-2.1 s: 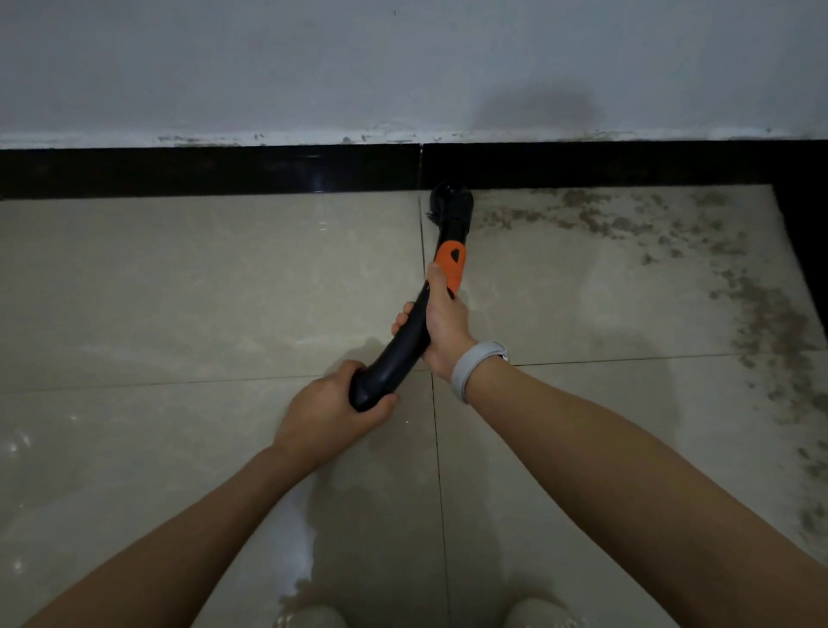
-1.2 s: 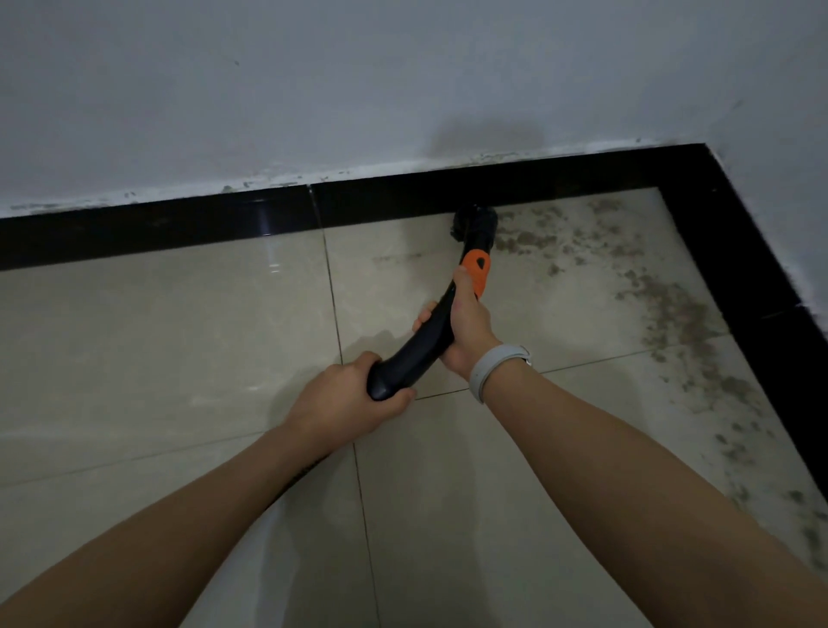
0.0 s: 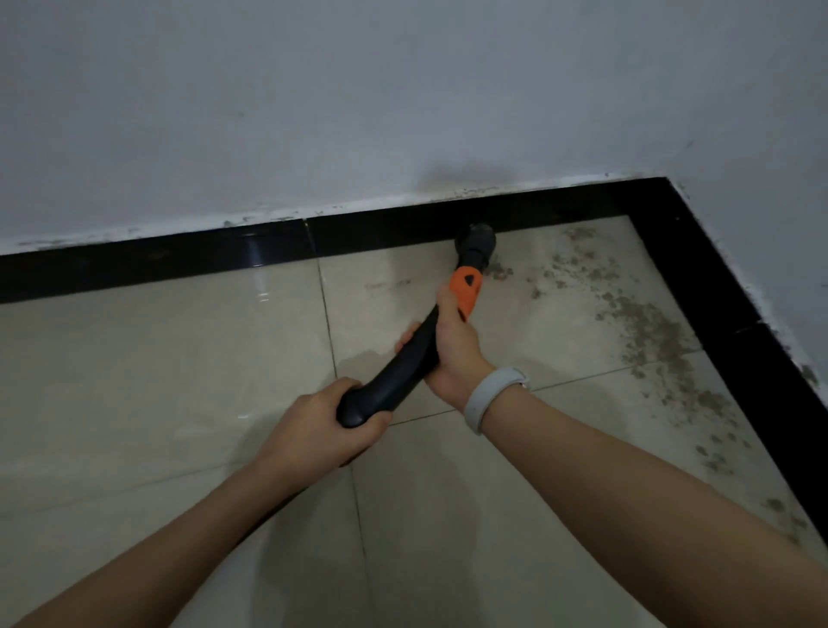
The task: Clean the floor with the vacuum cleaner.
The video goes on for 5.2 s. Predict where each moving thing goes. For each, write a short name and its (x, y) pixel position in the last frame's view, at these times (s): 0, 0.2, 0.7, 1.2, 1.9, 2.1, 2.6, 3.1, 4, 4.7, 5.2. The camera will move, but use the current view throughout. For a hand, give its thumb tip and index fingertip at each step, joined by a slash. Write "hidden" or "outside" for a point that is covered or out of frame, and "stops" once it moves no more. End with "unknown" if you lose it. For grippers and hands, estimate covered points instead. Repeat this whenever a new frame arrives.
black and orange vacuum cleaner wand with hose: (430, 339) (350, 365) (275, 415) (305, 428) (322, 424) (284, 421) (289, 429) (384, 401) (500, 411) (485, 474) (339, 526)
left hand: (390, 412)/(374, 401) (322, 452)/(317, 440) (252, 497)/(253, 509) (283, 504)/(282, 515) (297, 501)/(292, 508) (269, 509)/(259, 511) (271, 518)/(262, 514) (347, 477)/(337, 478) (478, 479)/(459, 471) (447, 541)/(416, 526) (301, 610)/outside
right hand: (430, 290)/(422, 312) (352, 309)/(353, 334) (270, 349)/(276, 374) (308, 359)/(313, 381) (319, 359)/(325, 381) (276, 358)/(284, 381) (284, 369)/(288, 397) (379, 347)/(380, 377) (500, 351)/(490, 380) (492, 419)/(483, 450) (339, 470)/(329, 506)

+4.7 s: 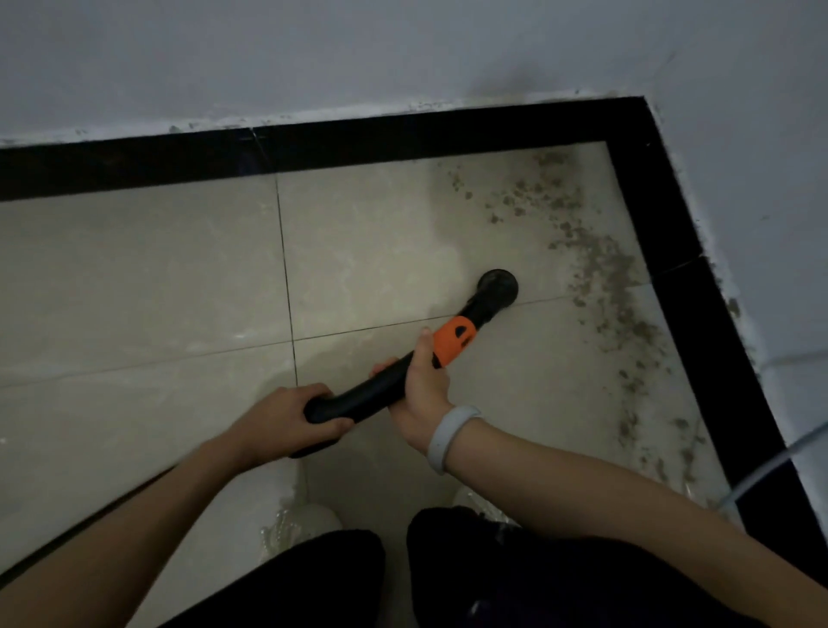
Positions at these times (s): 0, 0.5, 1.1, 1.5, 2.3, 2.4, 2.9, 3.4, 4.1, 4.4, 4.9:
black and orange vacuum cleaner wand with hose: (401, 374) (268, 406) (413, 337) (449, 294) (384, 257) (368, 262) (381, 265) (464, 270) (470, 247) (472, 304) (478, 236)
left hand: (353, 421)/(338, 413) (225, 461)/(205, 477) (372, 379)/(349, 389) (415, 328)/(389, 335) (355, 302)/(331, 304) (340, 313)/(315, 310) (355, 308)/(342, 311) (431, 304)/(415, 318) (440, 276)/(422, 289) (436, 332)/(417, 337) (447, 262)/(425, 271)
right hand: (415, 329)/(403, 355) (270, 362)/(261, 391) (421, 296)/(410, 321) (458, 253)/(451, 278) (383, 216)/(377, 244) (363, 221)/(363, 248) (383, 221)/(381, 246) (475, 230)/(465, 255) (482, 204)/(473, 230) (484, 263)/(474, 287) (490, 193)/(478, 220)

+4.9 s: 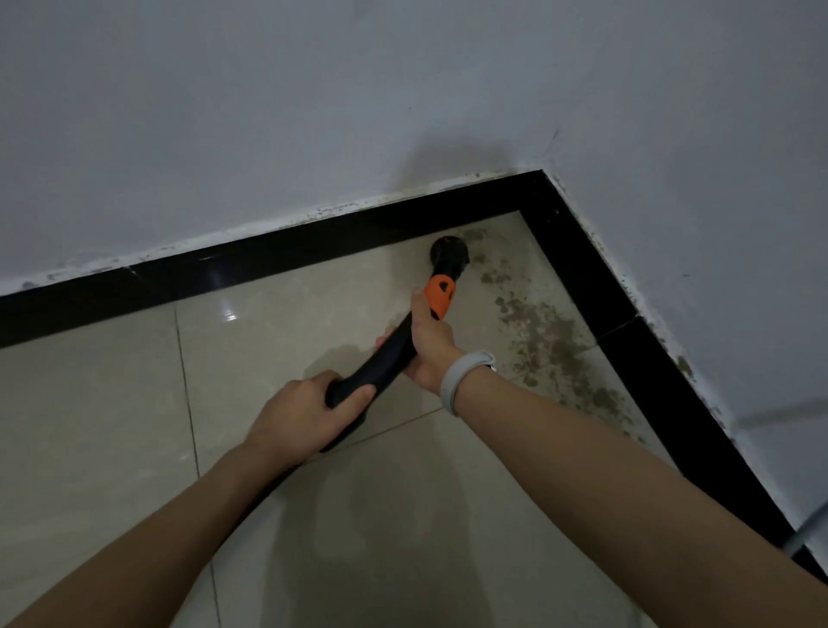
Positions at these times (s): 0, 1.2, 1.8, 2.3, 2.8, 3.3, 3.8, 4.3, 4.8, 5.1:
black and orange vacuum cleaner wand with hose: (402, 341) (459, 306) (389, 336) (457, 294) (469, 298) (467, 319) (467, 332) (482, 378) (479, 328) (439, 334)
left hand: (369, 381)/(349, 391) (424, 342)/(394, 343) (362, 376)/(337, 387) (446, 313)/(435, 338) (469, 312)/(459, 345) (451, 331)/(453, 357) (452, 369)/(437, 379) (449, 415)/(427, 412) (438, 370)/(402, 362) (400, 384)/(366, 380)
right hand: (406, 293)/(402, 318) (465, 265)/(449, 290) (392, 288)/(387, 314) (468, 235)/(459, 260) (487, 234)/(483, 258) (492, 256)/(480, 284) (493, 269)/(478, 300) (516, 329)/(495, 354) (495, 281)/(475, 310) (451, 288)/(437, 316)

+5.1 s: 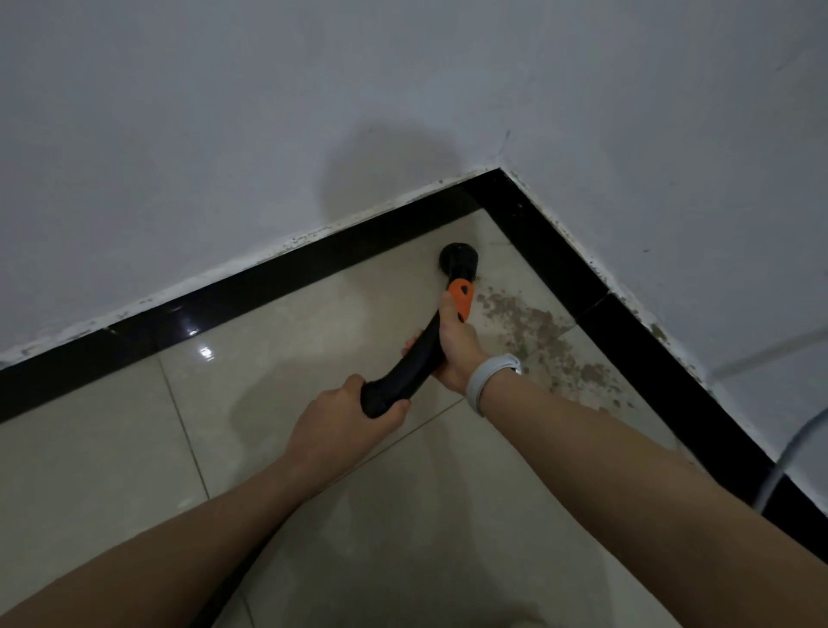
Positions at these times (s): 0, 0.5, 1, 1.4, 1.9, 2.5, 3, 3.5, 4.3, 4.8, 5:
black and orange vacuum cleaner wand with hose: (433, 341) (409, 392) (420, 395) (406, 417) (415, 408) (410, 388) (423, 432) (458, 394) (507, 372) (395, 370) (402, 368)
left hand: (406, 396)/(371, 398) (374, 460)/(351, 453) (381, 455)/(355, 447) (365, 485)/(341, 474) (392, 449)/(364, 464) (389, 422)/(364, 451) (392, 469)/(375, 491) (435, 418)/(407, 447) (486, 397)/(446, 413) (374, 402)/(352, 436) (379, 397)/(359, 436)
right hand: (437, 295)/(427, 323) (417, 343)/(409, 371) (435, 344)/(426, 373) (422, 367)/(412, 396) (421, 360)/(412, 389) (437, 331)/(423, 348) (454, 377)/(450, 394) (491, 342)/(474, 359) (535, 328)/(521, 347) (423, 313)/(418, 333) (427, 310)/(422, 330)

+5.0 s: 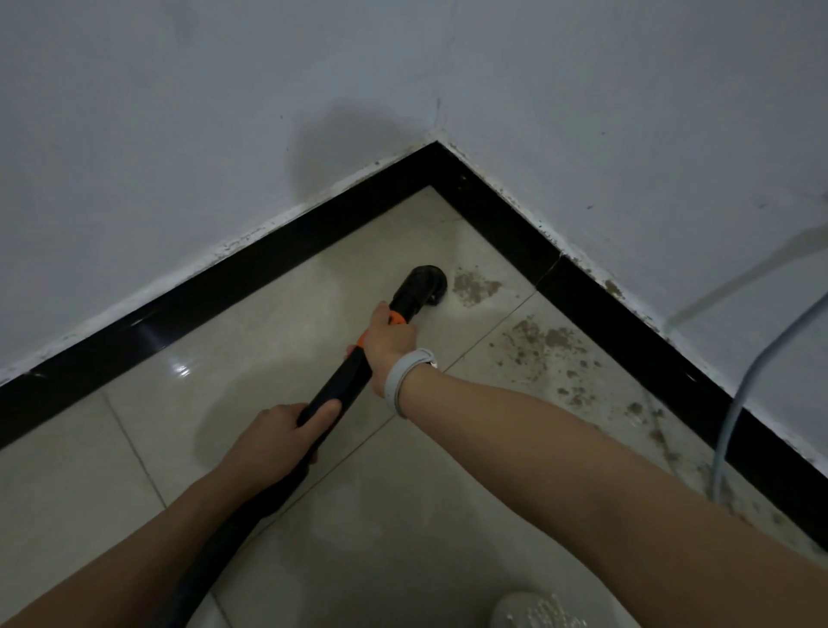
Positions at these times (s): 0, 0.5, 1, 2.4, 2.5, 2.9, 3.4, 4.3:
black and orange vacuum cleaner wand with hose: (358, 365) (398, 385) (381, 338) (453, 348) (455, 355) (399, 393) (366, 464) (387, 512)
left hand: (333, 400)/(321, 442) (373, 410)/(357, 454) (363, 362)/(353, 412) (435, 371)/(412, 407) (435, 377)/(411, 412) (371, 423)/(347, 461) (325, 503)/(309, 532) (360, 561)/(324, 575)
right hand: (377, 301)/(378, 321) (424, 332)/(424, 342) (391, 273)/(399, 299) (477, 294)/(463, 313) (478, 301)/(465, 320) (429, 335)/(428, 353) (401, 395)/(402, 413) (431, 439)/(423, 456)

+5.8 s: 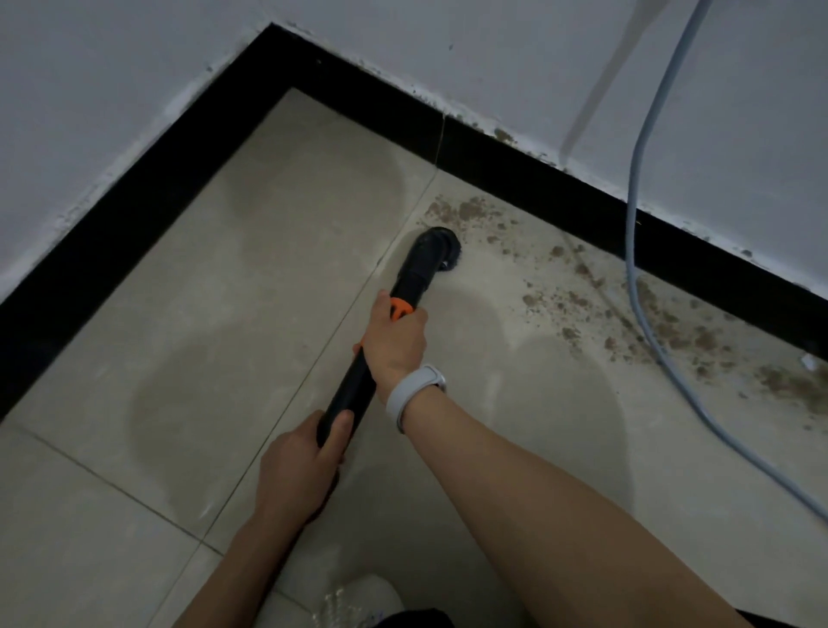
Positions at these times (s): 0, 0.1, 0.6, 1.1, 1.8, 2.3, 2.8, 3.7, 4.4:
black and orange vacuum cleaner wand with hose: (362, 374) (350, 364) (361, 340) (418, 357) (364, 342) (387, 316) (410, 300) (450, 307) (401, 403)
left hand: (345, 414)/(340, 442) (336, 399)/(333, 433) (352, 369)/(344, 406) (398, 396)/(381, 418) (352, 375)/(344, 409) (372, 342)/(367, 380) (397, 323)/(385, 360) (438, 332)/(409, 362) (370, 446)/(352, 452)
right hand: (383, 292)/(392, 311) (363, 278)/(375, 299) (375, 257)/(383, 277) (443, 284)/(446, 302) (374, 258)/(385, 280) (401, 238)/(409, 260) (428, 224)/(432, 249) (476, 239)/(475, 260) (438, 332)/(440, 352)

